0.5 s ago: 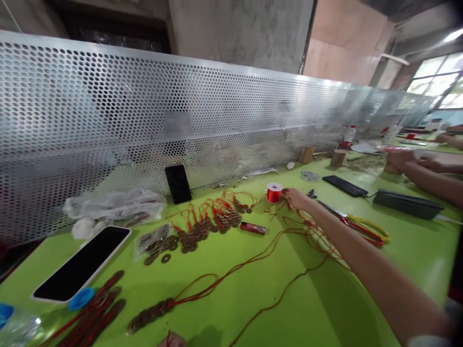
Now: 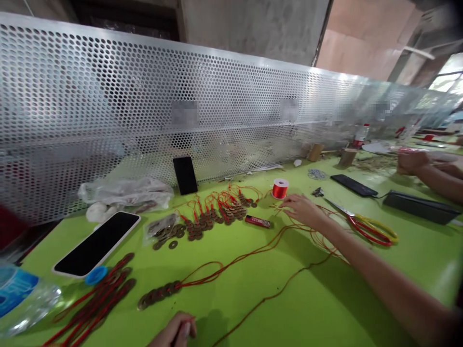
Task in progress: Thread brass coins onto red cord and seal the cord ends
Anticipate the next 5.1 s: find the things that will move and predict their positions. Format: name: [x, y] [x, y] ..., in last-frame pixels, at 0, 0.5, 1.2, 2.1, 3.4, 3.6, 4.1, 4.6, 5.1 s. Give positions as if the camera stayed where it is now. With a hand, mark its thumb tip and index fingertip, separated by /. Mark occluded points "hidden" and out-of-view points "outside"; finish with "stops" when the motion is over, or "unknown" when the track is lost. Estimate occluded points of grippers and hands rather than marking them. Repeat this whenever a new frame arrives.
red lighter: [258, 222] [258, 223] [260, 212] [259, 225] [265, 233] [264, 234] [258, 234] stops
right hand: [286, 210]/[281, 209] [265, 223]/[262, 222] [261, 219]/[258, 214] [244, 233]/[248, 234] [256, 217]/[263, 239] [254, 221]/[263, 241] [250, 227]/[257, 241] stops

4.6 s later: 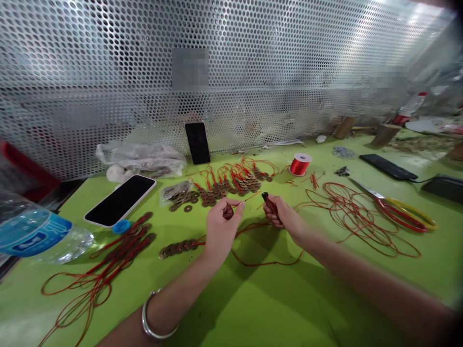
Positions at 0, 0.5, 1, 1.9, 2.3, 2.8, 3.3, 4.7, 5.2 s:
red lighter: [271, 205] [271, 205] [270, 205] [270, 206] [269, 206] [270, 206] [270, 205] [279, 190] [278, 191]
single length of red cord: [270, 263] [270, 263] [270, 263] [270, 263] [270, 263] [270, 263] [270, 263] [270, 253] [270, 252]
left hand: [244, 205]/[241, 210] [245, 204]/[242, 209] [245, 205]/[242, 210] [243, 203]/[240, 207] [243, 203]/[240, 208] [243, 203]/[240, 207] [244, 202]/[240, 208] [245, 213]/[245, 218] [246, 215]/[245, 219]
right hand: [266, 198]/[271, 211] [266, 197]/[270, 211] [265, 197]/[270, 211] [264, 198]/[270, 213] [264, 197]/[270, 213] [264, 198]/[271, 213] [264, 197]/[270, 212] [269, 202]/[273, 199] [268, 203]/[271, 201]

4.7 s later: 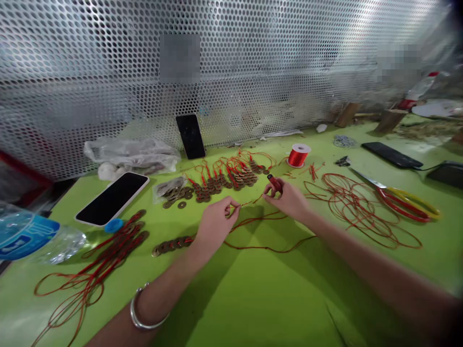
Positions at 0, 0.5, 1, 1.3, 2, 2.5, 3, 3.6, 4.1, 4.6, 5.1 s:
red lighter: [275, 183] [274, 184] [274, 185] [273, 187] [269, 188] [266, 187] [264, 188] [264, 188] [266, 188] [267, 187] [262, 193]
left hand: [240, 209]/[239, 213] [241, 210]/[239, 214] [239, 212]/[239, 214] [237, 214]/[238, 215] [237, 214]/[238, 208] [245, 206]/[247, 204] [245, 207]/[250, 205] [246, 206]/[251, 203] [248, 210]/[252, 208] [244, 205]/[247, 202] [249, 206]/[249, 204]
right hand: [265, 197]/[268, 193] [264, 197]/[266, 195] [265, 198]/[265, 196] [266, 199]/[263, 196] [263, 200]/[261, 196] [261, 199]/[262, 196] [260, 199]/[263, 197] [260, 198]/[263, 196] [261, 197]/[264, 197] [261, 199]/[262, 195] [260, 199]/[261, 199]

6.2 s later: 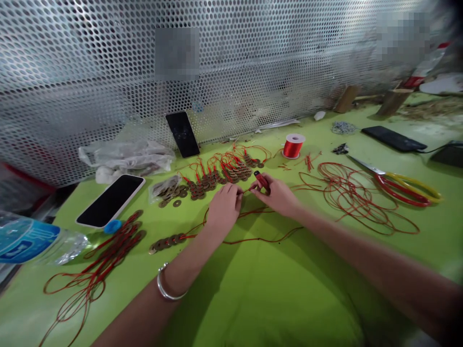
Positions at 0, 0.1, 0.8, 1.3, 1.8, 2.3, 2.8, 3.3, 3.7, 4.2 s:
right hand: [253, 190]/[255, 187] [253, 190]/[255, 189] [254, 191]/[261, 190] [255, 188]/[266, 186] [254, 189]/[267, 187] [254, 188]/[266, 187] [254, 188]/[266, 187] [255, 188]/[263, 187] stops

